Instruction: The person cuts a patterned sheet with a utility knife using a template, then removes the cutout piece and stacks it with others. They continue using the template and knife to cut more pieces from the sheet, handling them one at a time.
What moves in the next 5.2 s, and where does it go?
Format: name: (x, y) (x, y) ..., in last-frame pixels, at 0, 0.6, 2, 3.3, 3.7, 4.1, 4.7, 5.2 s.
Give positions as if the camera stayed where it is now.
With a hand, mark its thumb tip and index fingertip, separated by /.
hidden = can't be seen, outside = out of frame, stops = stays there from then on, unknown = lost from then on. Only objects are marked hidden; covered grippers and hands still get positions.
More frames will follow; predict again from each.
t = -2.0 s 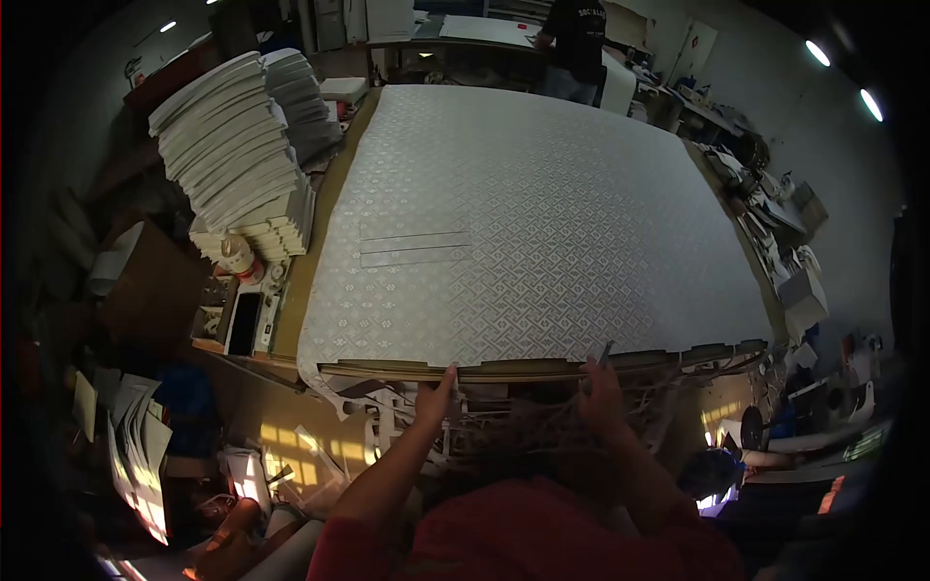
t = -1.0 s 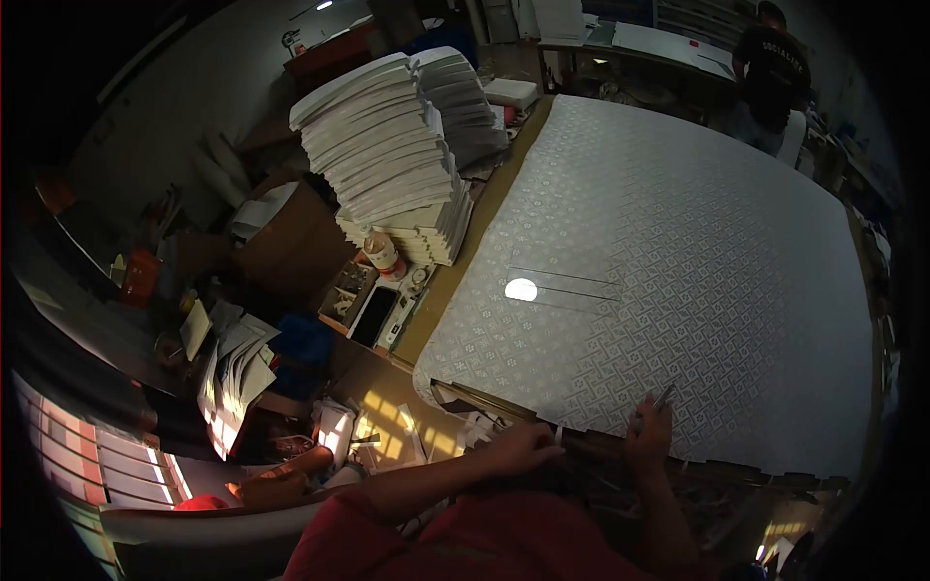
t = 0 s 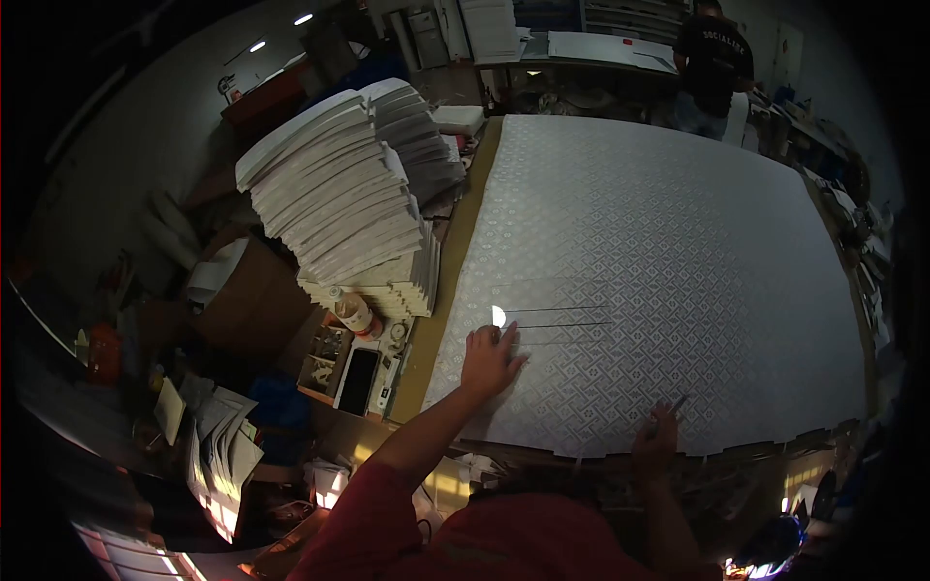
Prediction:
utility knife: (674, 410) (672, 400) (665, 410) (591, 429) (598, 425) (596, 424) stops
clear plastic template with black lines: (551, 309) (551, 365) (540, 395) (517, 401) stops
left hand: (525, 363)/(515, 331) (508, 406)/(511, 381) (470, 405)/(457, 381) (463, 431)/(460, 394) (465, 434)/(461, 400) stops
right hand: (649, 426)/(656, 408) (640, 426)/(656, 398) (638, 437)/(651, 417) (556, 451)/(569, 432) (560, 450)/(576, 431) (562, 451)/(574, 432) (561, 450)/(570, 433) (565, 453)/(565, 439)

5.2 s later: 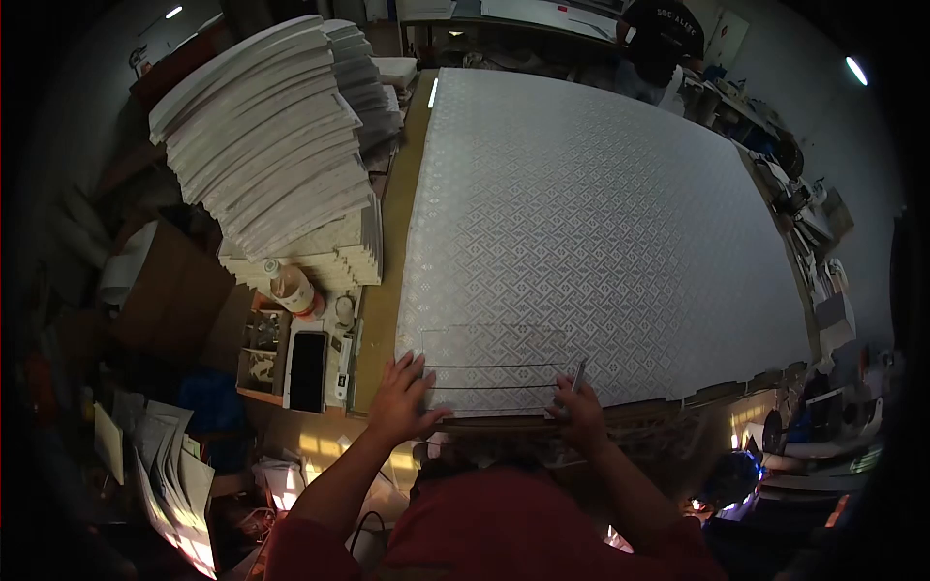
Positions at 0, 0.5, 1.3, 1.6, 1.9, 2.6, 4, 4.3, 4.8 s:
left hand: (447, 412)/(433, 377) (448, 410)/(435, 376) (446, 409)/(432, 376) (446, 409)/(432, 376) (446, 409)/(433, 376) (446, 411)/(433, 376) (446, 410)/(431, 376) (438, 400)/(431, 376) (482, 385)/(530, 381)

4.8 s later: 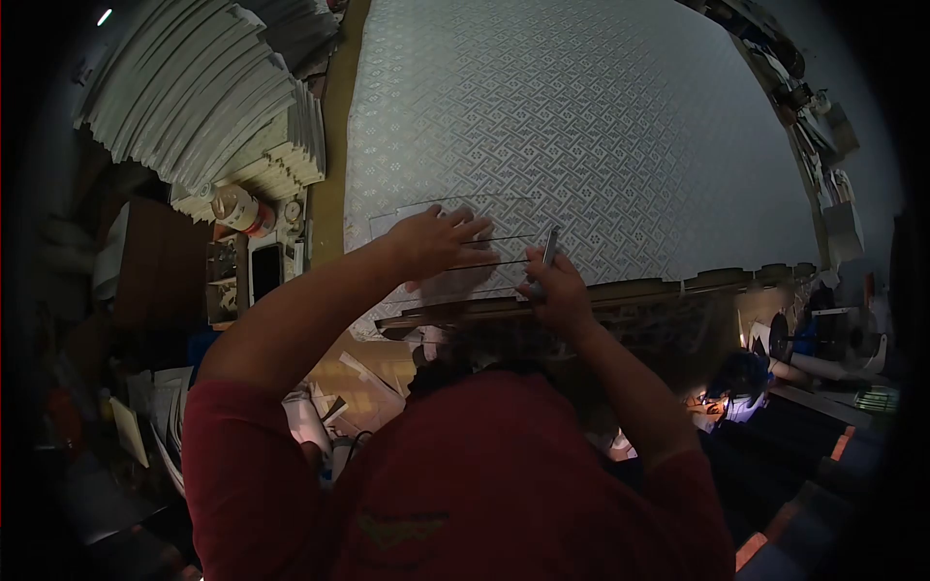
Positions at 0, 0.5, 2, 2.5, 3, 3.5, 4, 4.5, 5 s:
utility knife: (549, 250) (575, 278) (443, 333) (561, 295) (557, 294) (547, 217) (559, 186) (543, 190) (526, 206)
left hand: (438, 267)/(492, 257) (453, 254)/(499, 260) (459, 260)/(500, 264) (413, 278)/(502, 263) (411, 279)/(500, 259) (416, 275)/(502, 258) (462, 257)/(503, 257) (460, 254)/(501, 257) (476, 266)/(501, 261)
right hand: (524, 288)/(529, 269) (567, 306)/(567, 289) (443, 343)/(434, 326) (557, 292)/(564, 288) (547, 284)/(557, 283) (540, 215)/(548, 214) (557, 196)/(555, 186) (534, 204)/(533, 199) (521, 203)/(527, 200)

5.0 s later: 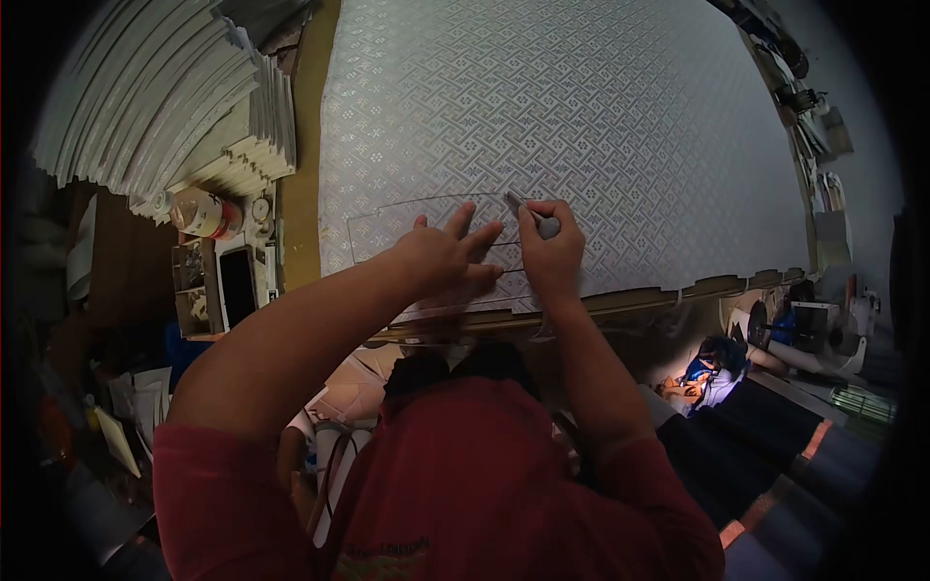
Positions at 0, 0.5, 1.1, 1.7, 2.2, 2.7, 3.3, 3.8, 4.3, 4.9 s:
utility knife: (529, 214) (521, 214) (526, 179) (403, 188) (373, 170) (366, 161) (383, 194) (363, 199) (326, 197) (345, 181)
left hand: (469, 278)/(497, 270) (468, 288)/(496, 272) (472, 283)/(495, 273) (475, 281)/(498, 253) (494, 281)/(501, 229) (498, 273)/(498, 224) (498, 281)/(497, 232) (496, 287)/(499, 240) (496, 280)/(502, 233) (495, 279)/(500, 229)
right hand: (524, 210)/(531, 207) (512, 212)/(521, 210) (526, 189)/(524, 179) (403, 199)/(397, 190) (383, 180)/(370, 176) (384, 178)/(374, 175) (379, 205)/(376, 196) (360, 206)/(356, 198) (342, 205)/(331, 204) (349, 210)/(337, 206)

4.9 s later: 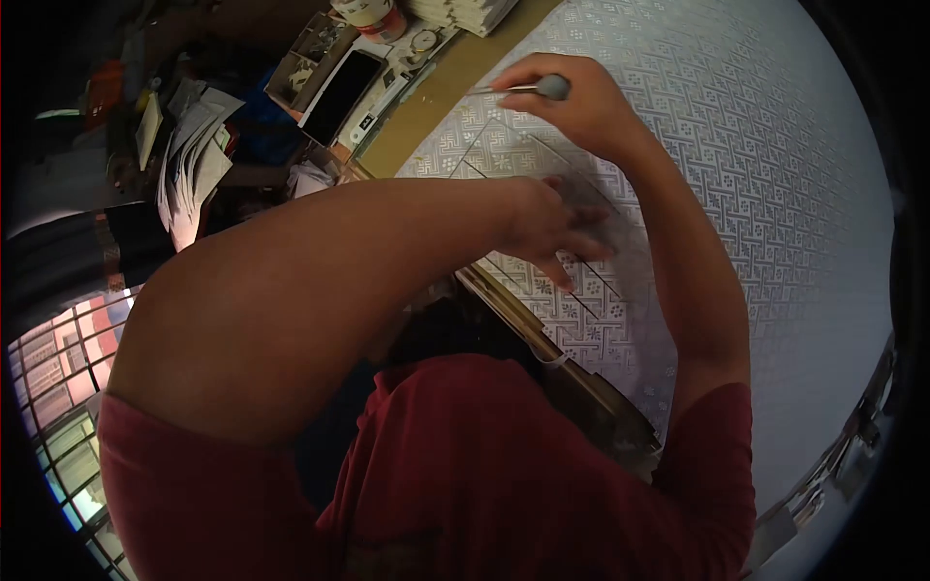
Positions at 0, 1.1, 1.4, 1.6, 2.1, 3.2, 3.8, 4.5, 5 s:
utility knife: (523, 89) (574, 398) (613, 401) (665, 409) (705, 402) (708, 424) (711, 434) (703, 431) (702, 430)
clear plastic template with black lines: (530, 216) (560, 230) (563, 238) (618, 304) (650, 333) (661, 337) (670, 349) stops
white patterned cutout piece: hidden hidden hidden hidden (514, 242) (497, 181) stops
left hand: (561, 296)/(607, 260) (477, 224)/(521, 169) (496, 256)/(514, 194) (556, 318)/(588, 262) (529, 231)/(509, 185) (595, 338)/(630, 296) (610, 369)/(645, 328) (609, 370)/(645, 319) (607, 369)/(639, 327)
right hand: (502, 116)/(494, 102) (556, 386)/(568, 374) (578, 392)/(591, 388) (615, 405)/(640, 401) (656, 409)/(685, 400) (684, 406)/(705, 408) (665, 432)/(695, 431) (660, 427)/(684, 428) (663, 426)/(686, 427)

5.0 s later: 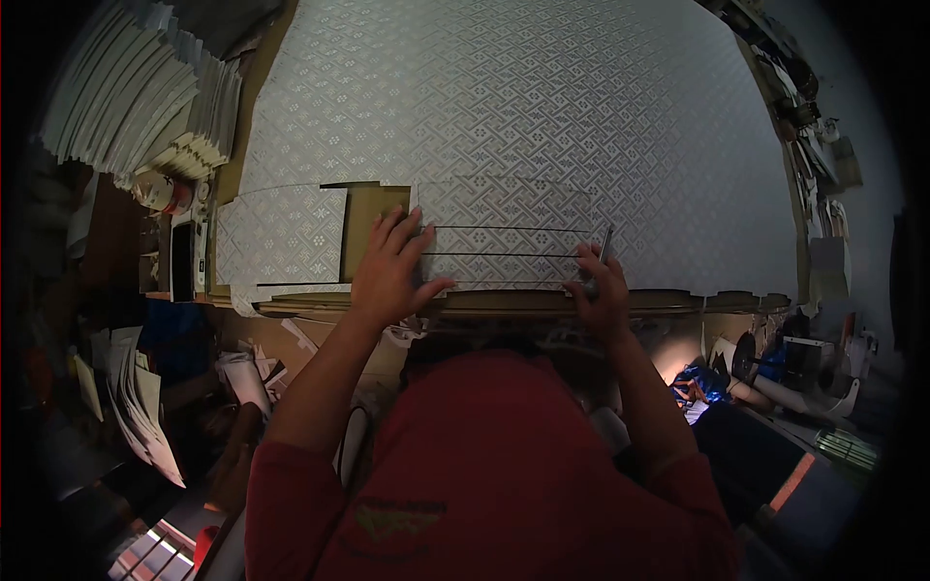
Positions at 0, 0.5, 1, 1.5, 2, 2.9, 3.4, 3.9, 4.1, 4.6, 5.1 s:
left hand: (448, 281)/(430, 230) (448, 281)/(432, 230) (449, 280)/(431, 228) (447, 281)/(432, 228) (447, 280)/(431, 230) (448, 281)/(431, 229) (448, 281)/(429, 230) (447, 280)/(428, 230) (448, 280)/(431, 230) (444, 259)/(444, 224) (518, 251)/(567, 261)

